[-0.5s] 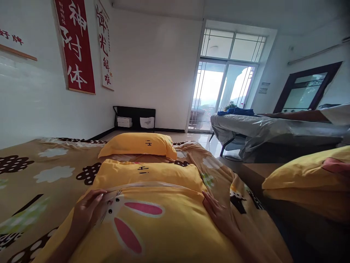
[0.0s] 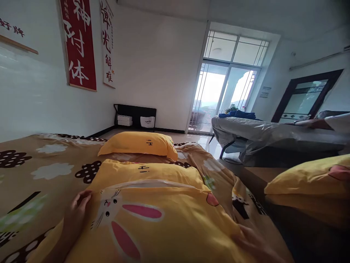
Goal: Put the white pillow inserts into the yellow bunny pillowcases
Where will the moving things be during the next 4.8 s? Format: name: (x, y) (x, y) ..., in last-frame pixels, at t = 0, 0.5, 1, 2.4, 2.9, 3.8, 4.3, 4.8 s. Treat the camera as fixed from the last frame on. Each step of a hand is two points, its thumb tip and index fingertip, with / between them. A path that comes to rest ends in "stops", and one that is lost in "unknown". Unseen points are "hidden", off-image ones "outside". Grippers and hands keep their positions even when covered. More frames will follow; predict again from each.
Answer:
yellow bunny pillowcase with white insert: (150, 216) (150, 215) (148, 203) (149, 200) (148, 191) (144, 189) (146, 186) (141, 189)
left hand: (90, 195)/(92, 193) (112, 187)/(113, 184) (126, 177)/(130, 178) (109, 159)/(110, 167) (103, 186)/(104, 188) (101, 198)/(107, 196) (98, 194)/(100, 193) (97, 193)/(99, 194)
right hand: (234, 229)/(232, 227) (211, 193)/(211, 198) (177, 182)/(171, 180) (131, 190)/(130, 189) (116, 203)/(115, 201) (116, 205)/(115, 195) (109, 196)/(104, 190) (126, 200)/(121, 188)

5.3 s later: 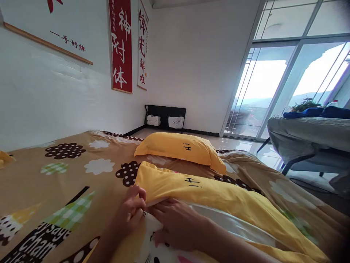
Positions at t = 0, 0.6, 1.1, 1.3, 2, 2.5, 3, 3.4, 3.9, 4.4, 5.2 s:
yellow bunny pillowcase with white insert: (200, 223) (195, 215) (197, 217) (199, 219) (206, 242) (230, 240) (222, 246) (227, 251) (218, 243) (215, 235) (211, 231)
left hand: (139, 204)/(140, 213) (137, 204)/(140, 220) (135, 207)/(140, 224) (147, 210)/(140, 218) (174, 222)/(164, 228) (228, 256)/(220, 255) outside/(272, 254) outside outside outside/(293, 261) outside/(297, 262)
right hand: (151, 243)/(144, 213) (159, 250)/(157, 218) (148, 234)/(153, 239) (156, 234)/(157, 239) outside (296, 249)/(289, 242) (298, 252)/(293, 252) outside/(301, 256) outside outside outside/(299, 257)

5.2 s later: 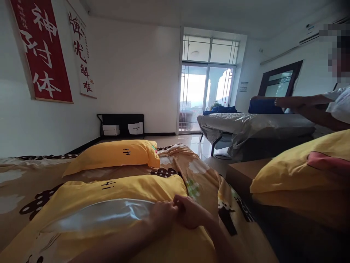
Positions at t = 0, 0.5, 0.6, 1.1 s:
yellow bunny pillowcase with white insert: (118, 223) (118, 219) (117, 215) (119, 212)
left hand: (172, 217)/(176, 215) (168, 218)/(171, 213) (167, 219)/(170, 214) (135, 205)/(132, 211)
right hand: (183, 218)/(177, 210) (183, 218)/(179, 217) (184, 219)/(179, 217) (180, 214)/(177, 213)

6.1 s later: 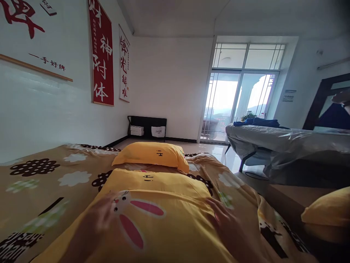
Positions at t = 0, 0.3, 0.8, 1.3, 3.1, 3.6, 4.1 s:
yellow bunny pillowcase with white insert: hidden (152, 214) (152, 217) (153, 208) (154, 199) (152, 211) (157, 212)

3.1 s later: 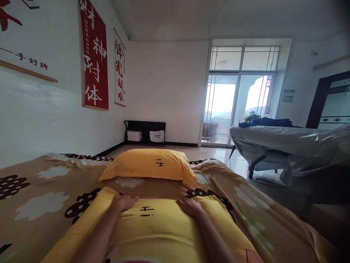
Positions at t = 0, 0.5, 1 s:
yellow bunny pillowcase with white insert: (153, 230) (151, 246) outside

